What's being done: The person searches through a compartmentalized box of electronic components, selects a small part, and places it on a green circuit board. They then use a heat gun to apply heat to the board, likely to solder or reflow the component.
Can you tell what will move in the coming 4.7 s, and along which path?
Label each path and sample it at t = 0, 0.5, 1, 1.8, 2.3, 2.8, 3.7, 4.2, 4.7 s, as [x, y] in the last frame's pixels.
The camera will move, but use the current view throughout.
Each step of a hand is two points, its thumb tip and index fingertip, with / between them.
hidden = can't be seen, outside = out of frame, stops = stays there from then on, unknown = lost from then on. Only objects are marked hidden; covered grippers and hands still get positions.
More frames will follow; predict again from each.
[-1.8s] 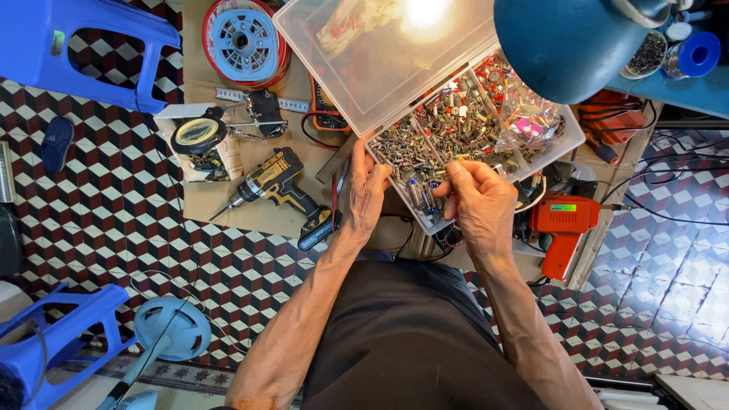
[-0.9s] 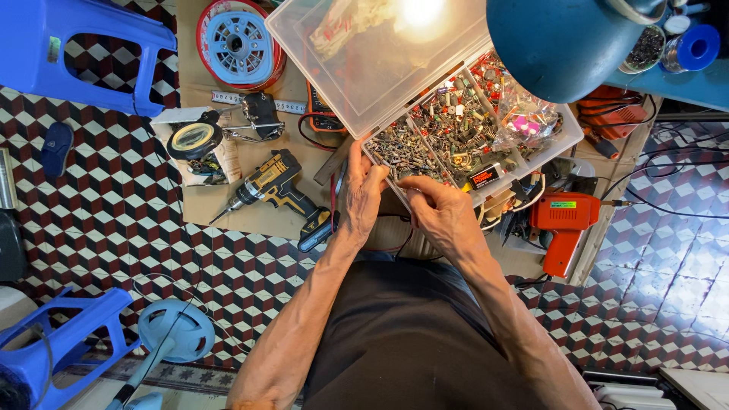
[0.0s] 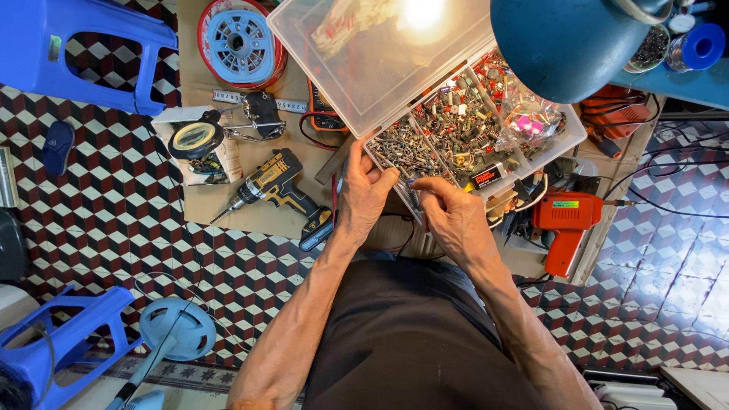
right hand: [424, 193]/[414, 187] [427, 194]/[416, 188] [427, 189]/[419, 176] [418, 194]/[409, 176] [421, 182]/[416, 162] [421, 195]/[415, 181] [423, 200]/[417, 180] [424, 205]/[416, 181] [422, 193]/[421, 176]

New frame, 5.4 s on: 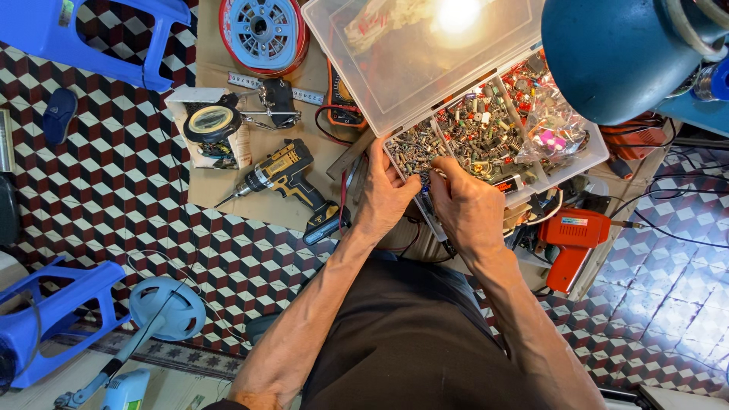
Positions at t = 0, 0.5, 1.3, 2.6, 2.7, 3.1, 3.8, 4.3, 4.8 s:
right hand: [431, 174]/[434, 165] [433, 176]/[441, 165] [427, 170]/[432, 163] [460, 171]/[454, 168] [461, 170]/[455, 169] [460, 171]/[454, 166] [457, 170]/[447, 158] stops

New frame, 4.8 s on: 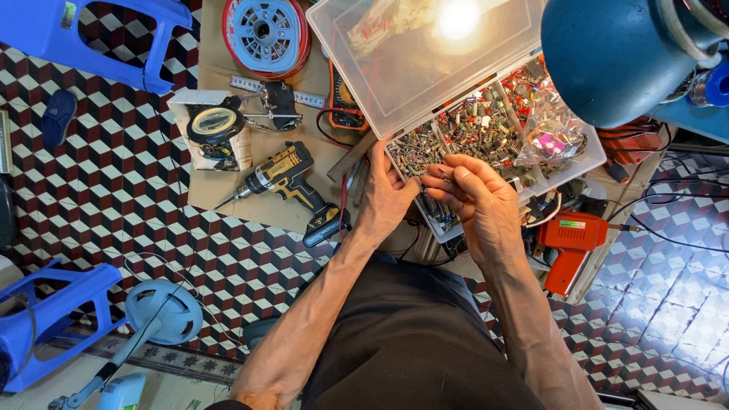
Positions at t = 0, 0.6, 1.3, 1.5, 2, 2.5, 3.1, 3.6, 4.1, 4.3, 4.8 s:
left hand: [416, 180]/[391, 131] [415, 180]/[391, 130] [417, 182]/[392, 131] [417, 180]/[393, 131] [421, 177]/[394, 132] [420, 164]/[397, 137] [421, 162]/[399, 139] [420, 164]/[397, 136] stops
right hand: [462, 171]/[449, 159] [472, 170]/[452, 159] [448, 167]/[430, 155] [446, 173]/[436, 148] [451, 189]/[443, 177] [450, 186]/[449, 174] [449, 186]/[447, 176] [443, 176]/[443, 165] [428, 172]/[438, 170] [429, 173]/[438, 169] [442, 175]/[442, 173]

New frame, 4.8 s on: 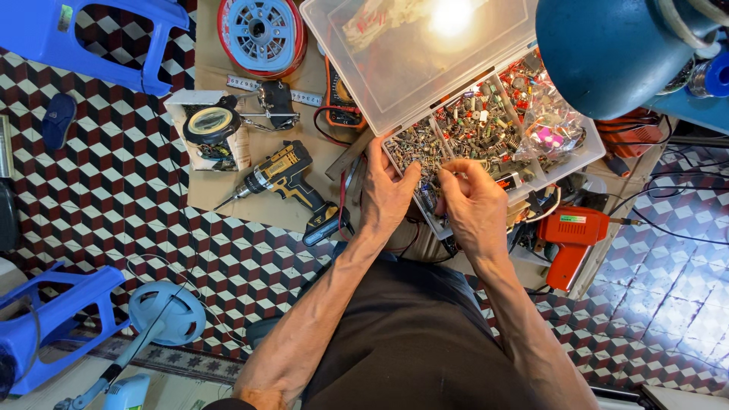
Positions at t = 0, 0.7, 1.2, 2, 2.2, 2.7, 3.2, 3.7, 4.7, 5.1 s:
left hand: [416, 165]/[394, 129] [398, 153]/[397, 128] [401, 157]/[396, 127] [400, 159]/[396, 127] [401, 159]/[396, 127] [402, 161]/[396, 127] [402, 162]/[396, 127] stops
right hand: [441, 172]/[441, 171] [458, 168]/[446, 170] [452, 173]/[445, 172] [444, 177]/[452, 170] [441, 178]/[452, 172] [442, 177]/[453, 173] [443, 177]/[453, 173] [455, 174]/[452, 173] [424, 170]/[428, 157] [420, 175]/[425, 163]

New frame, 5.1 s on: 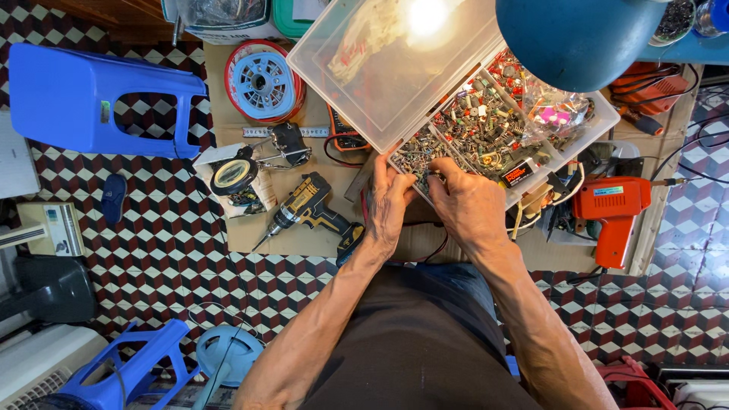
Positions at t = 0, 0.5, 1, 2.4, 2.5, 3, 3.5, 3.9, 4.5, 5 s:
left hand: [409, 177]/[399, 143] [412, 173]/[402, 143] [430, 150]/[399, 138] [431, 157]/[399, 143] [429, 164]/[399, 145] stops
right hand: [431, 180]/[434, 168] [444, 179]/[450, 172] [451, 187]/[450, 174] [450, 195]/[440, 175] [454, 187]/[449, 170] [450, 178]/[444, 159] [444, 189]/[437, 166] [444, 194]/[435, 173] [448, 177]/[445, 161] [443, 179]/[438, 158]

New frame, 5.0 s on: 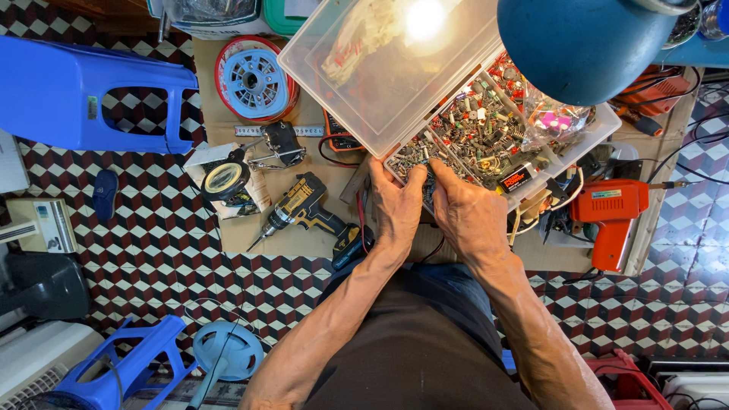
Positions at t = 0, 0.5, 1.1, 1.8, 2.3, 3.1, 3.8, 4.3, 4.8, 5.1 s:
tiny electronic component with wire leads: hidden hidden hidden hidden hidden hidden hidden hidden [442, 168] [466, 150]
right hand: [438, 183]/[432, 162] [435, 198]/[423, 174] [440, 187]/[434, 167] [443, 184]/[440, 169] [441, 176]/[440, 167] [436, 165]/[438, 157] [433, 161]/[443, 165] [444, 164]/[451, 161] [447, 176]/[453, 172] [482, 155]/[483, 137]

